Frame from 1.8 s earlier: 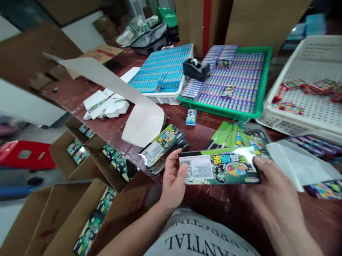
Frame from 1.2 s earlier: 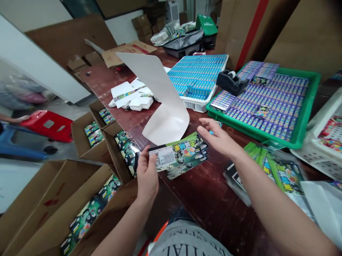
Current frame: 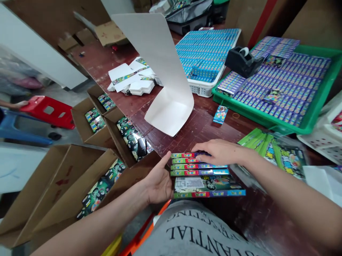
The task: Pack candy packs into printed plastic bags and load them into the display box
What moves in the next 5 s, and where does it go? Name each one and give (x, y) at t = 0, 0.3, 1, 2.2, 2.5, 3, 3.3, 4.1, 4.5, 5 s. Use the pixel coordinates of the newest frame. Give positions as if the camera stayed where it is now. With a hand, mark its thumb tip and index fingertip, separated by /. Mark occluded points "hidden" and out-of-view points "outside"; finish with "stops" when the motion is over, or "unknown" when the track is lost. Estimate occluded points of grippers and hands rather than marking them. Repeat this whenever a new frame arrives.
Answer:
filled green printed candy bag: (208, 188) (209, 184) (195, 170) (169, 118) (172, 122) hidden hidden hidden hidden hidden
stack of filled candy bags: (199, 165) (194, 162) (192, 155) (168, 109) (172, 114) (175, 106) (174, 106) (161, 103) (155, 102) (158, 103)
white display box with lid: (170, 107) (170, 107) (170, 107) (174, 122) (174, 123) (173, 115) (172, 114) (161, 110) (157, 108) (158, 109)
pile of empty printed bags: (273, 153) (273, 153) (273, 153) (273, 153) (273, 153) (273, 153) (265, 154) (255, 173) (254, 175) (254, 177)
left hand: (173, 152)/(193, 168) (174, 154)/(191, 166) (181, 183)/(165, 143) (181, 150)/(187, 145) (183, 148)/(188, 146) (174, 118)/(176, 120) (181, 124)/(177, 121) unknown
right hand: (198, 158)/(192, 154) (200, 175)/(188, 148) (205, 178)/(190, 144) (171, 122)/(161, 100) (169, 127)/(164, 106) (178, 111)/(172, 100) (267, 150)/(291, 143) (239, 165)/(232, 146) (238, 162)/(233, 148) (241, 168)/(236, 152)

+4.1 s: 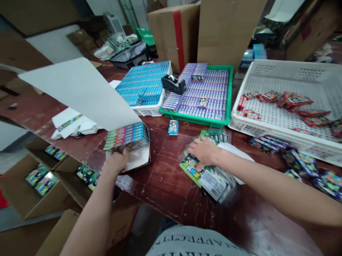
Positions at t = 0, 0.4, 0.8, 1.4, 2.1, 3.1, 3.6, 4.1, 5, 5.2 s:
pile of empty printed bags: (211, 171) (210, 173) (211, 176) (207, 175) (200, 163) stops
green printed plastic bag: hidden hidden hidden (186, 187) (182, 180) (170, 181) (168, 184) (162, 188) (146, 180) (144, 179)
right hand: (199, 169)/(190, 153) (197, 166)/(190, 155) (200, 171)/(195, 158) (192, 170)/(197, 169) (186, 165)/(188, 151) (170, 164)/(169, 167) (178, 123)/(174, 113) (172, 132)/(177, 123) (175, 181)/(169, 164) (179, 177)/(173, 160)

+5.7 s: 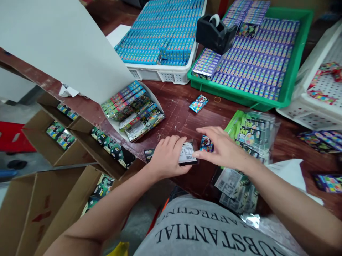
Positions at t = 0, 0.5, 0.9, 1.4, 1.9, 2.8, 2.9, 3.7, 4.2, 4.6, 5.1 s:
green printed plastic bag: (172, 154) (180, 157) (168, 153) (166, 155) (187, 172) (264, 208) (268, 207) hidden hidden (277, 200) (277, 200)
blue candy pack: (205, 144) (205, 145) (205, 147) (204, 146) (218, 183) hidden hidden hidden hidden hidden hidden
purple candy pack: (211, 146) (214, 147) (217, 149) (214, 149) (228, 190) (319, 249) (324, 250) hidden hidden hidden hidden
left hand: (189, 166)/(186, 140) (193, 167)/(189, 139) (177, 166)/(179, 139) (177, 168)/(179, 142) (196, 187)/(206, 161) (277, 239)/(299, 213) (284, 242)/(303, 214) outside outside outside outside
right hand: (195, 155)/(196, 134) (190, 148)/(195, 150) (215, 166)/(214, 135) (207, 158)/(204, 138) (222, 197)/(215, 173) outside/(323, 236) outside/(322, 236) outside outside outside outside

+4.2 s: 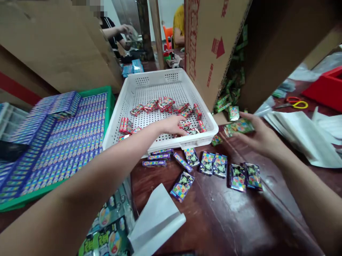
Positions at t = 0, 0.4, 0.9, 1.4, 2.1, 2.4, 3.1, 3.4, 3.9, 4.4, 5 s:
red candy pack: (186, 127) (213, 180) (230, 251) (233, 255) outside outside outside outside outside hidden hidden
green candy pack: (239, 128) (257, 221) (261, 244) outside outside outside outside outside outside outside outside
left hand: (189, 137)/(188, 124) (219, 185)/(221, 164) outside/(230, 233) outside/(233, 237) outside outside outside outside outside outside outside
right hand: (234, 135)/(239, 115) (251, 225)/(265, 223) (265, 245)/(266, 217) outside/(270, 240) outside outside outside outside outside outside outside

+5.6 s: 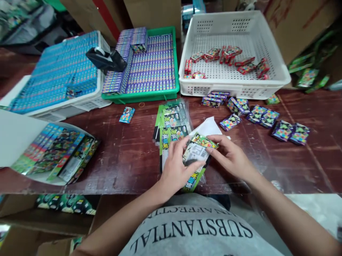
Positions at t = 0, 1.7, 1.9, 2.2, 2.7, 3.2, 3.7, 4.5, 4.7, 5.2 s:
green printed plastic bag: (193, 162) (195, 150) (192, 159) (192, 163) (196, 160) (192, 155) stops
white backing paper sheet: (208, 128) (208, 128) (200, 134) (208, 144) (208, 142) (206, 133) (206, 129) (207, 130) (208, 132) (208, 117)
right hand: (210, 152)/(207, 139) (205, 141)/(202, 141) (202, 121)/(200, 120) (205, 131)/(200, 127) (212, 132)/(206, 122) (206, 115)/(206, 117) (206, 123)/(206, 120) (215, 105)/(214, 107) (210, 106)/(211, 97) (215, 119)/(217, 102)

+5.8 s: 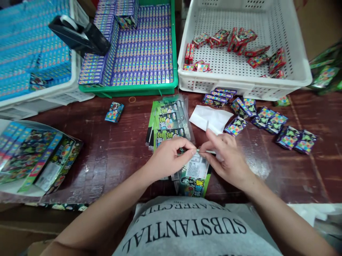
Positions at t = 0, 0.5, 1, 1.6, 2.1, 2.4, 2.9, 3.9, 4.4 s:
green printed plastic bag: (194, 174) (186, 147) (201, 183) (200, 187) (196, 189) (195, 191) (195, 194) (115, 206) (86, 174)
blue candy pack: (114, 112) (114, 112) (114, 112) (114, 112) (114, 112) (114, 112) (114, 112) (114, 112) (109, 118)
left hand: (195, 152)/(197, 154) (164, 142)/(155, 124) (201, 183)/(198, 143) (204, 155)/(203, 155) (200, 166)/(198, 162) (197, 158)/(195, 159) (194, 172)/(195, 169) (104, 208)/(132, 177) (80, 175)/(69, 169)
right hand: (205, 153)/(207, 128) (225, 164)/(252, 135) (210, 165)/(229, 132) (210, 156)/(216, 129) (237, 156)/(234, 139) (228, 165)/(225, 146) (222, 176)/(224, 151) (99, 175)/(81, 167) (102, 129)/(102, 106)

